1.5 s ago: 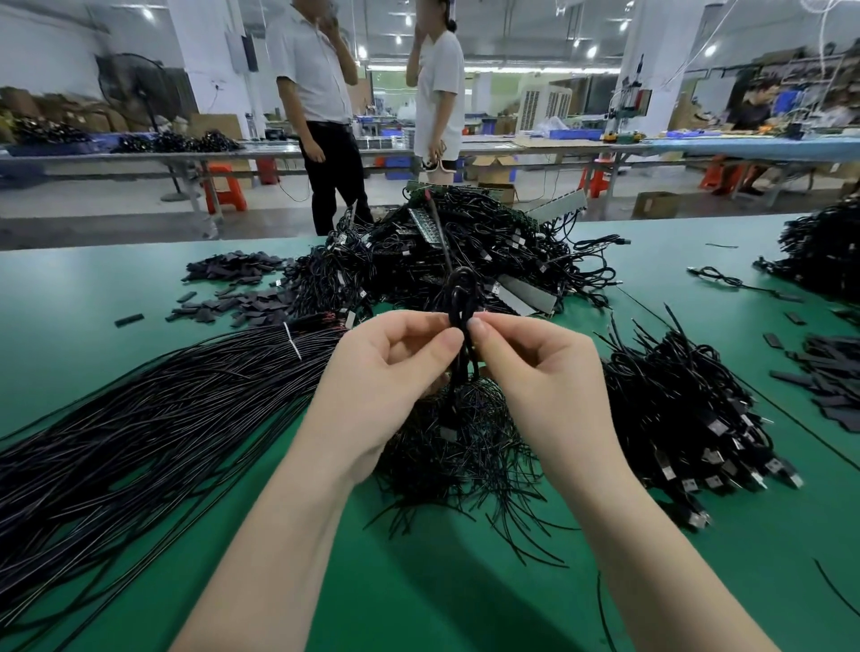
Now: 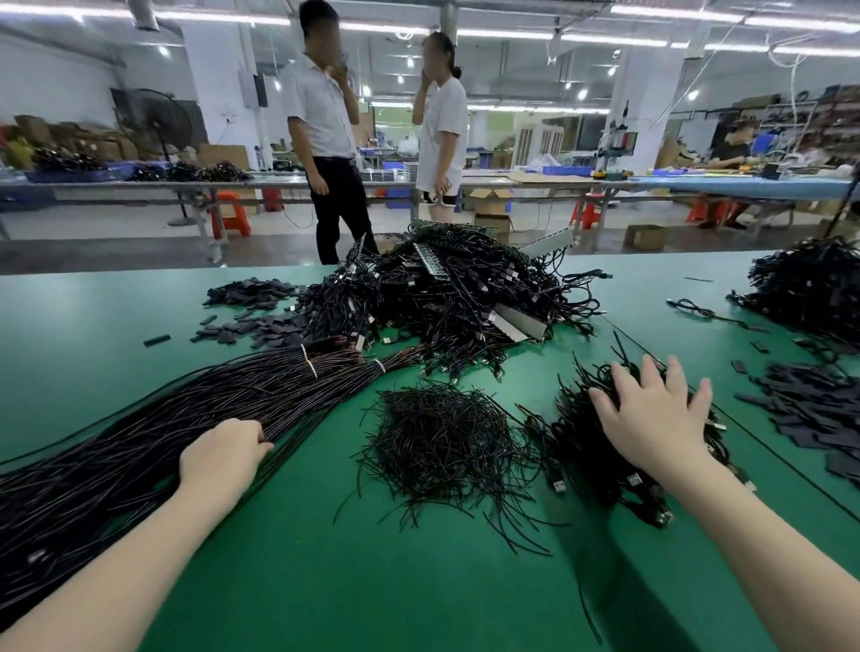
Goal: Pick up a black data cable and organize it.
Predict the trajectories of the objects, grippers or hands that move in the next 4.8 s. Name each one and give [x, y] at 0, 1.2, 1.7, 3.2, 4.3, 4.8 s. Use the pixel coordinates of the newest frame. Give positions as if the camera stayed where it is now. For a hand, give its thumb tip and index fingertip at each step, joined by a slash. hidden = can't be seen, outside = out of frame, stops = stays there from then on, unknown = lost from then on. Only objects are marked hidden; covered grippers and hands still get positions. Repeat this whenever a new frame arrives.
black USB data cable: hidden [339, 236] [818, 479] [432, 406] [394, 376] [391, 351]
left hand: [269, 438]/[258, 439] [312, 257]/[322, 250] [320, 398]/[335, 405] [429, 318]/[476, 329] [443, 346]/[441, 400] [386, 295]/[436, 307]
right hand: [594, 388]/[613, 365] [355, 232]/[355, 260] [705, 320]/[701, 350] [416, 362]/[393, 399] [441, 409]/[479, 435] [413, 421]/[416, 460]

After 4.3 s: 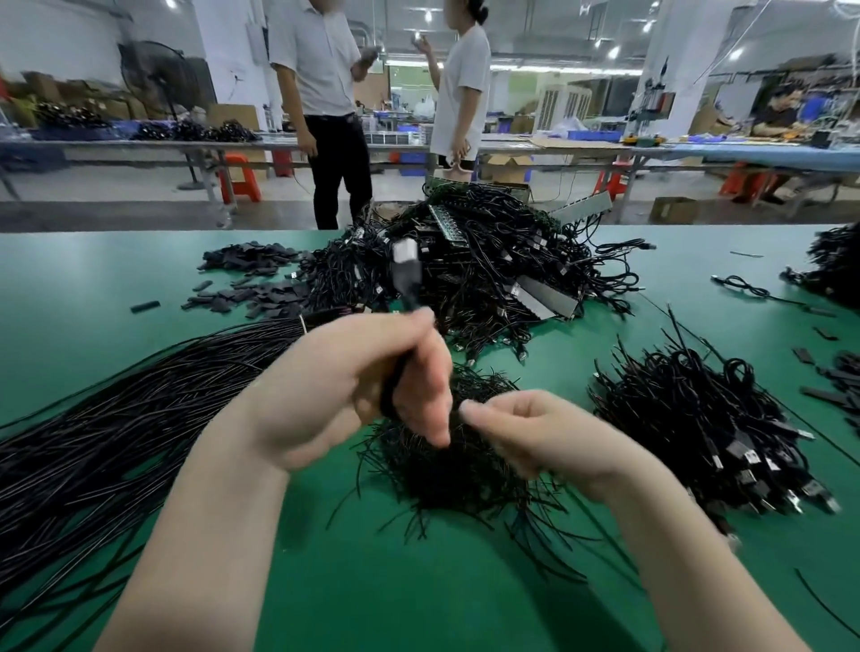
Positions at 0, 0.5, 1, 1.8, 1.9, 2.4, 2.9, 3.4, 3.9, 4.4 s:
black USB data cable: [398, 366] [394, 334] [429, 338] [465, 357] [462, 357] [457, 363] [464, 345] [482, 355] [491, 422] [349, 321]
left hand: [465, 330]/[462, 406] [388, 255]/[459, 274] [429, 287]/[485, 301] [484, 315]/[500, 359] [483, 315]/[502, 359] [469, 311]/[495, 357] [461, 314]/[494, 330] [469, 349]/[459, 260] [498, 412]/[488, 417] [340, 288]/[367, 294]
right hand: [458, 408]/[505, 442] [421, 425]/[424, 478] [459, 370]/[434, 399] [439, 389]/[434, 404] [435, 390]/[430, 408] [423, 381]/[430, 370] [468, 348]/[461, 375] [500, 358]/[504, 400] [486, 406]/[508, 452] [469, 432]/[484, 419]

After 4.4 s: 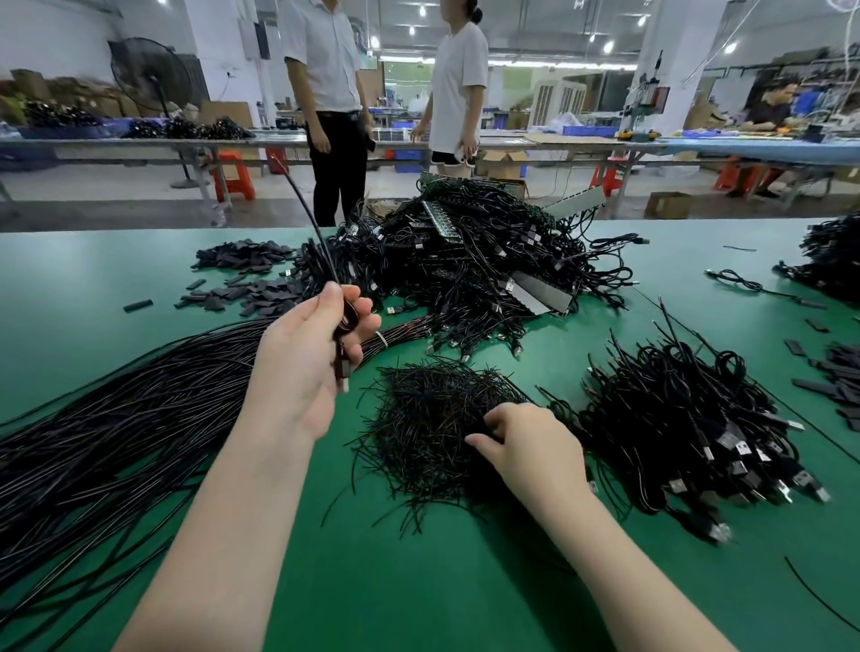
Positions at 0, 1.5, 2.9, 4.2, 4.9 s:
black USB data cable: [344, 317] [459, 361] [469, 336] [472, 307] [487, 319]
black twist tie: hidden [465, 353] [474, 344] [481, 318] [491, 329]
left hand: [334, 284]/[361, 290] [464, 365]/[454, 406] [464, 331]/[478, 362] [471, 317]/[501, 346] [480, 313]/[518, 351]
right hand: [465, 427]/[480, 414] [471, 351]/[471, 352] [488, 342]/[491, 354] [482, 328]/[482, 313] [526, 327]/[505, 314]

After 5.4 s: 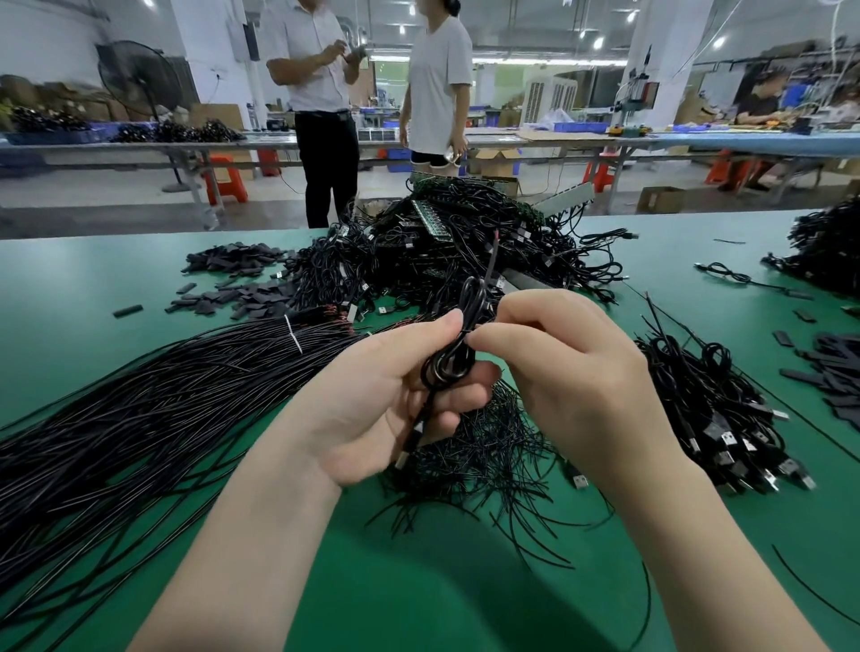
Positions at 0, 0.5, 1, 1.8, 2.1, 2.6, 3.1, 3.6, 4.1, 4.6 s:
black USB data cable: [460, 339] [452, 331] [460, 321] [439, 306] [458, 314] [451, 346] [453, 354] [431, 452] [437, 460] [436, 477]
black twist tie: [468, 335] [463, 326] [468, 325] [458, 311] [462, 323] [459, 341] [456, 362] [442, 433] [440, 462] [440, 465]
left hand: [472, 321]/[492, 352] [476, 316]/[481, 320] [465, 318]/[484, 308] [446, 305]/[462, 303] [455, 317]/[488, 299] [461, 332]/[470, 358] [446, 353]/[442, 327] [436, 425]/[441, 441] [431, 458]/[430, 434] [430, 460]/[443, 469]
right hand: [505, 336]/[478, 335] [491, 323]/[466, 325] [471, 336]/[455, 329] [481, 316]/[473, 287] [464, 324]/[450, 326] [491, 328]/[474, 329] [457, 362]/[449, 365] [466, 435]/[454, 432] [441, 467]/[437, 467] [448, 469]/[444, 479]

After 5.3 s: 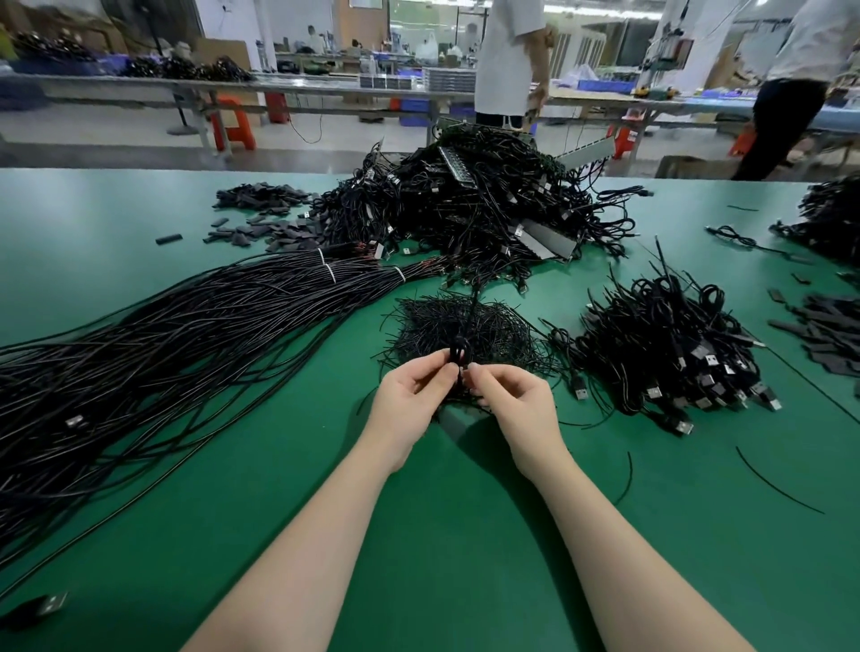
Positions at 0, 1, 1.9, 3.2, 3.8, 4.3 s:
black USB data cable: hidden hidden hidden [377, 241] [434, 253] [480, 262]
left hand: [453, 367]/[456, 352] [448, 363]/[458, 356] [397, 343]/[398, 314] [371, 239]/[377, 243] [253, 297]/[263, 292] [463, 227]/[432, 198]
right hand: [467, 368]/[460, 379] [464, 370]/[460, 363] [711, 271]/[720, 272] [384, 259]/[400, 205] [677, 207]/[678, 236] [491, 323]/[476, 300]

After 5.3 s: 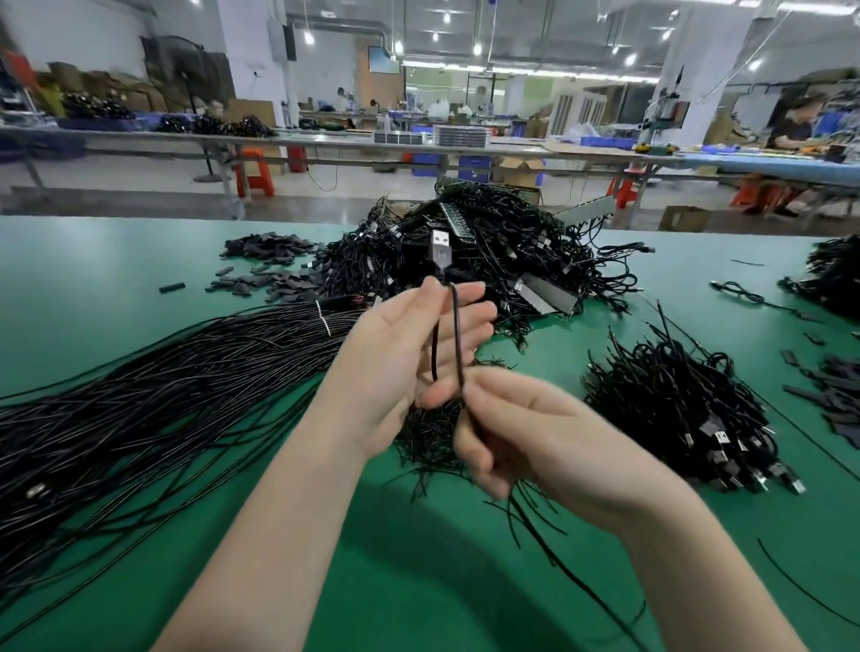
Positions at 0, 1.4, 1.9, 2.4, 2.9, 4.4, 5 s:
black USB data cable: [454, 352] [450, 352] [474, 375] [495, 445] [511, 512] [506, 411] [402, 380]
left hand: [440, 280]/[489, 293] [457, 291]/[490, 309] [477, 325]/[504, 349] [486, 409]/[525, 375] [495, 497]/[476, 469] [500, 409]/[484, 432] [404, 336]/[418, 357]
right hand: [460, 387]/[432, 416] [449, 366]/[439, 407] [445, 378]/[458, 398] [471, 433]/[486, 458] [483, 493]/[504, 515] [495, 367]/[508, 406] [492, 429]/[496, 432]

